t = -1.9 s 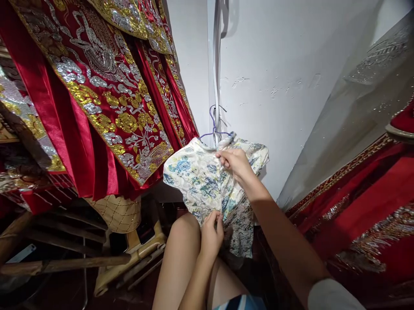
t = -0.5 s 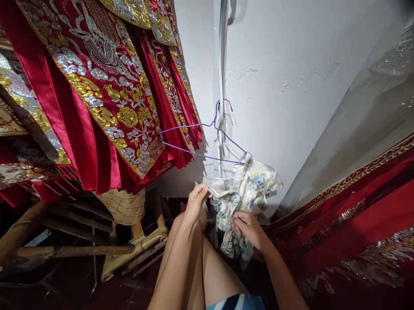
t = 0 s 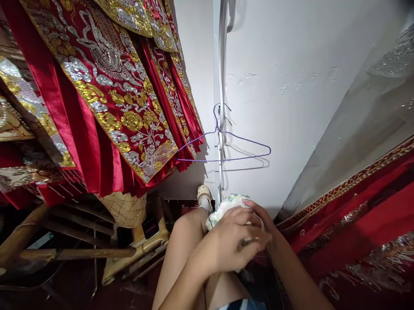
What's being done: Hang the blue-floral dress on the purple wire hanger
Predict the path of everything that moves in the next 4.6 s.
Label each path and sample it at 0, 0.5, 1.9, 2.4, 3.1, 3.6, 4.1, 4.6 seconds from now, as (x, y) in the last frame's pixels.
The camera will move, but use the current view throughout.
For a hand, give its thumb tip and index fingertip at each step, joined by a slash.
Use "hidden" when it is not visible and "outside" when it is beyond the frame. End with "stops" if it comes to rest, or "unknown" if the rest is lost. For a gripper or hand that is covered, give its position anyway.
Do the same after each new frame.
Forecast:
blue-floral dress: (230, 208) (242, 228) (229, 191) (230, 194) (233, 186) (228, 189) (223, 192) (218, 189)
purple wire hanger: (221, 145) (221, 145) (221, 145) (224, 137) (222, 129) (229, 136) (236, 143) (220, 147)
left hand: (263, 240)/(272, 236) (217, 228)/(201, 232) (191, 150)/(190, 157) unknown
right hand: (245, 214)/(241, 210) (249, 195)/(247, 201) (264, 159)/(276, 137) (277, 140)/(272, 149) (298, 131)/(292, 130) (238, 264)/(206, 205) (253, 173)/(263, 151) (227, 207)/(220, 182)

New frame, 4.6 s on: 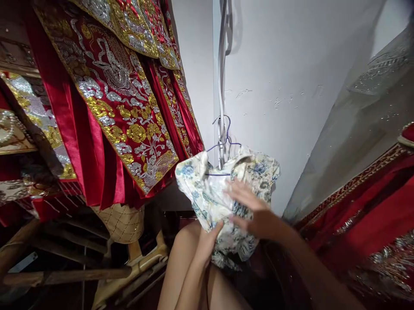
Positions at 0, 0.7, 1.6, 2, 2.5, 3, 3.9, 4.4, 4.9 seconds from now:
blue-floral dress: (220, 198) (225, 205) (228, 195) (233, 202) (228, 196) (238, 200) (250, 255) (224, 222) (223, 200)
purple wire hanger: (223, 157) (231, 151) stops
left hand: (221, 218)/(214, 206) (215, 232)/(208, 220) (231, 233)/(235, 236) (227, 183)/(225, 170) (206, 155)/(209, 160) unknown
right hand: (232, 217)/(223, 191) (233, 227)/(240, 245) (238, 166)/(237, 169) (236, 172)/(233, 178) (235, 183)/(237, 191) (242, 219)/(245, 234) (243, 230)/(245, 233) (237, 173)/(234, 174) (248, 174)/(248, 179)

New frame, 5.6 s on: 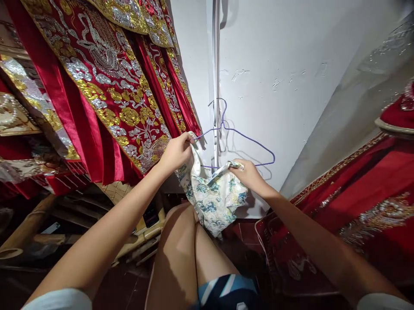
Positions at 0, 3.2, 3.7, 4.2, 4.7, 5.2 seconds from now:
blue-floral dress: (215, 196) hidden (207, 200) (207, 195) (212, 197) (203, 188)
purple wire hanger: (228, 146) hidden hidden hidden (188, 171) (188, 171)
right hand: (230, 167)/(231, 171) (237, 228)/(232, 228) (221, 208)/(234, 218) (231, 205)/(234, 223) (209, 213)/(210, 223) (221, 147)/(224, 145)

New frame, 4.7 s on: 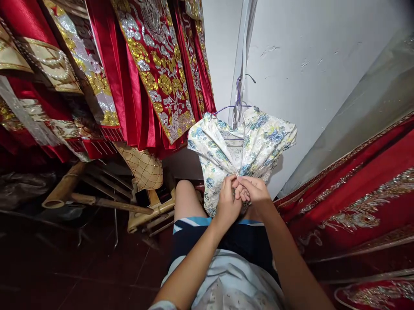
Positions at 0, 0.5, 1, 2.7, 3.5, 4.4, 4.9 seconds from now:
blue-floral dress: (236, 164) (227, 156) (234, 168) (240, 204) (218, 176) (228, 169) (242, 163)
purple wire hanger: (238, 117) (238, 117) (238, 117) (238, 117) (238, 117) (255, 115) (247, 106)
left hand: (239, 190)/(240, 177) (234, 190)/(238, 192) (237, 117)/(242, 117) (251, 169)/(256, 162) (193, 157)/(190, 159) (217, 117)/(219, 120) (204, 112)/(204, 113)
right hand: (236, 175)/(234, 185) (250, 116)/(253, 113) (245, 114)/(245, 123) (248, 172)/(238, 174) (240, 141)/(236, 140) (268, 144)/(267, 124) (289, 124)/(287, 128)

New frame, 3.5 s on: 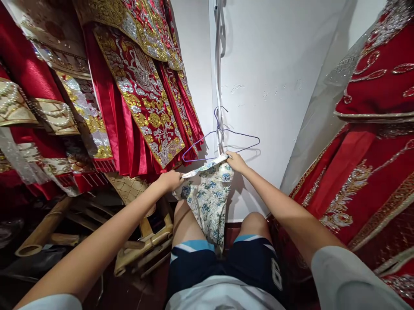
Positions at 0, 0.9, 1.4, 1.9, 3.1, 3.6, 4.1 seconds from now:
blue-floral dress: (210, 196) (218, 188) (230, 181) (226, 181) hidden (218, 180) (224, 186)
purple wire hanger: (220, 143) (229, 140) (222, 134) (222, 135) hidden (230, 139) (221, 141)
left hand: (184, 181)/(182, 182) (202, 144)/(205, 145) (190, 140)/(191, 141) (189, 147)/(190, 151) unknown
right hand: (226, 161)/(222, 160) (249, 162)/(245, 145) (262, 144)/(262, 146) unknown

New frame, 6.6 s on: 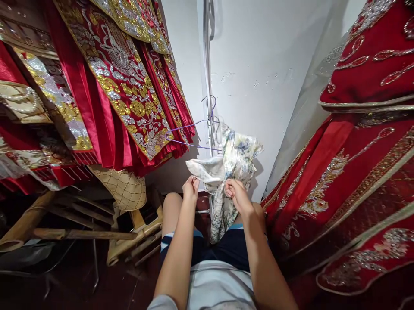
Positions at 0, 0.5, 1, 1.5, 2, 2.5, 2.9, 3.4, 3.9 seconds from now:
blue-floral dress: (230, 171) (224, 215) (217, 201) (203, 186) (211, 189) (205, 185) stops
purple wire hanger: (207, 134) (207, 134) (207, 134) (207, 134) (207, 134) (207, 134) (207, 134) (207, 134) (221, 134)
left hand: (193, 171)/(193, 177) (230, 181)/(232, 178) (209, 196)/(203, 198) (200, 150)/(193, 154) (172, 159)/(173, 163) (169, 142)/(173, 145) (165, 153)/(169, 153) (172, 147)/(174, 146) (195, 135)/(198, 132)
right hand: (226, 182)/(228, 190) (230, 175)/(217, 182) (223, 161)/(220, 159) (216, 148)/(214, 149) (227, 153)/(231, 154) (227, 152)/(232, 154) (226, 151)/(230, 152) (227, 151)/(232, 152) (211, 156)/(214, 155)

